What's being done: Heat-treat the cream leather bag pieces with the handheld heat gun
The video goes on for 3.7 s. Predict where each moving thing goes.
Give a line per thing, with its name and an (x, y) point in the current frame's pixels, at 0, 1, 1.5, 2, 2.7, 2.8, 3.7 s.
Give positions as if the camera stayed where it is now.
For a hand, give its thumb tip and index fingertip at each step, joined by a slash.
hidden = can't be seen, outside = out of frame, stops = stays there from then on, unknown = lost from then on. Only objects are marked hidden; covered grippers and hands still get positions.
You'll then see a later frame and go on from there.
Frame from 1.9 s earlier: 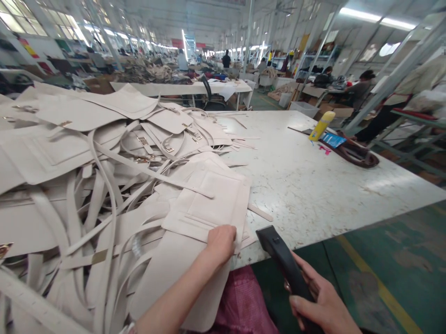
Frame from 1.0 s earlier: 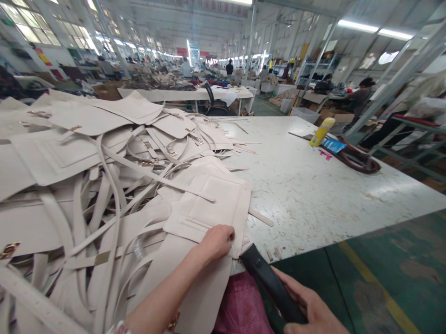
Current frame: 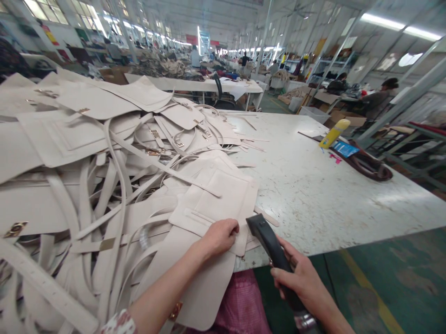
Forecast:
black handheld heat gun with hose: (275, 253) (269, 256) (271, 190) (311, 249) (307, 241) (305, 235) (283, 254)
cream leather bag piece: (202, 232) (201, 230) (203, 228) (179, 244) (214, 243) (216, 245) (200, 255)
left hand: (232, 236)/(238, 235) (237, 260)/(242, 233) (242, 256)/(244, 243) (210, 292)/(215, 285) (263, 198)/(266, 197) (264, 199)/(268, 200) (245, 233)/(257, 230)
right hand: (273, 269)/(272, 235) (267, 268)/(259, 234) (267, 184)/(264, 185) (313, 264)/(306, 234) (313, 263)/(310, 233) (309, 257)/(303, 228) (298, 296)/(280, 246)

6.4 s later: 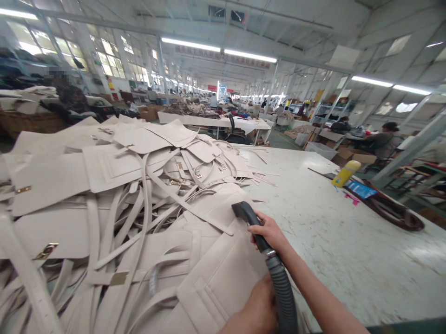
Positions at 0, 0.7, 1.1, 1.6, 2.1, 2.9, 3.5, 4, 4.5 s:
black handheld heat gun with hose: (254, 225) (263, 243) (297, 262) (369, 307) (342, 325) (308, 276) (291, 247) (272, 259) (214, 260)
cream leather bag piece: (213, 295) (222, 289) (242, 304) (230, 242) (191, 277) (197, 294) (194, 308) (191, 321) (187, 326)
left hand: (284, 299)/(293, 298) (238, 230)/(244, 224) (205, 318)/(213, 281) (187, 249)/(209, 221) (210, 318)/(226, 309) outside unknown
right hand: (250, 230)/(249, 212) (260, 253)/(257, 229) (296, 275)/(291, 243) outside/(368, 310) outside/(347, 318) (301, 284)/(301, 254) (283, 255)/(282, 236) (264, 268)/(271, 241) (212, 281)/(210, 241)

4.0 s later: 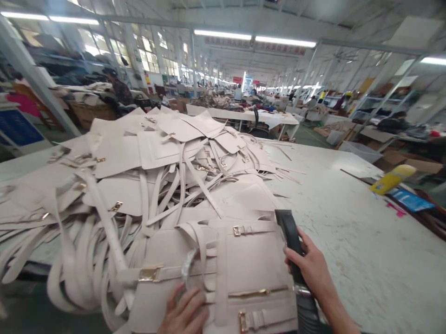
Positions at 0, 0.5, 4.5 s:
black handheld heat gun with hose: (293, 243) (240, 232) hidden
cream leather bag piece: (217, 275) (214, 278) (120, 153)
left hand: (202, 318)/(208, 317) (203, 317)/(211, 310) (253, 258)/(252, 234)
right hand: (285, 248)/(292, 228) (239, 247)/(236, 217) unknown

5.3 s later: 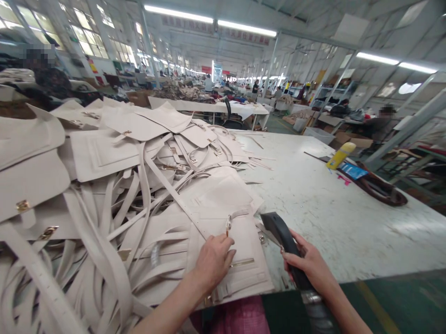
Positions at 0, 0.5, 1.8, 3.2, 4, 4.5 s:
black handheld heat gun with hose: (287, 244) (291, 313) (302, 250) (230, 238) (263, 293) (258, 264)
cream leather bag piece: (199, 255) (194, 256) (234, 271) (230, 284) (222, 233) (221, 232)
left hand: (233, 250)/(234, 248) (245, 296)/(250, 256) (298, 305)/(292, 294) (193, 251)/(200, 233) (191, 218)/(188, 218) (190, 218)/(188, 217)
right hand: (284, 252)/(285, 228) outside/(290, 303) (306, 280)/(308, 246) (227, 250)/(222, 224) outside/(260, 279) (262, 292)/(253, 248)

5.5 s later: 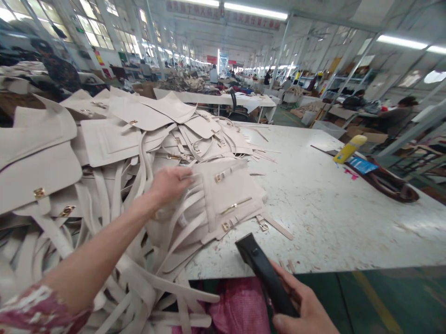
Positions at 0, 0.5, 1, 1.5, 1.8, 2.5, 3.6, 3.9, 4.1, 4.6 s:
black handheld heat gun with hose: (266, 272) (267, 280) (268, 288) (269, 298) (278, 271) (330, 263) (335, 250) (343, 255) (330, 234) (302, 232)
cream leather bag piece: (211, 204) (236, 230) (238, 230) (236, 229) (236, 228) (242, 233) (237, 238) (238, 239) (236, 239) (228, 246)
left hand: (193, 181)/(188, 183) (241, 270)/(239, 272) (224, 264)/(237, 247) (225, 256)/(236, 240) (227, 251)/(237, 247) (294, 278)/(297, 249) (297, 275)/(305, 252) (295, 275)/(304, 255) (293, 275)/(303, 257) (286, 282)/(293, 274)

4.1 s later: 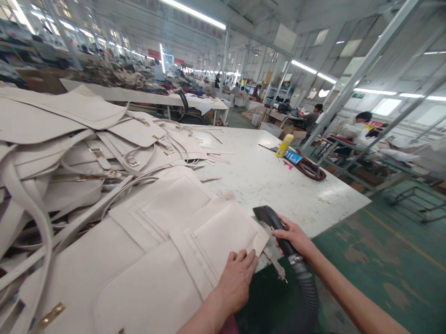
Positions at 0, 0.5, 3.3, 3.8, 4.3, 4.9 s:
black handheld heat gun with hose: (277, 229) (255, 236) hidden hidden (238, 291) (208, 282)
cream leather bag piece: (192, 267) (181, 281) outside outside stops
cream leather bag piece: (125, 234) (125, 234) (125, 234) (167, 268) (175, 298) (165, 302)
left hand: (254, 282)/(260, 259) (248, 294)/(253, 281) outside (173, 256)/(167, 232) (136, 255)/(140, 243) (121, 268)/(100, 288)
right hand: (275, 233)/(274, 214) (254, 241)/(252, 217) unknown

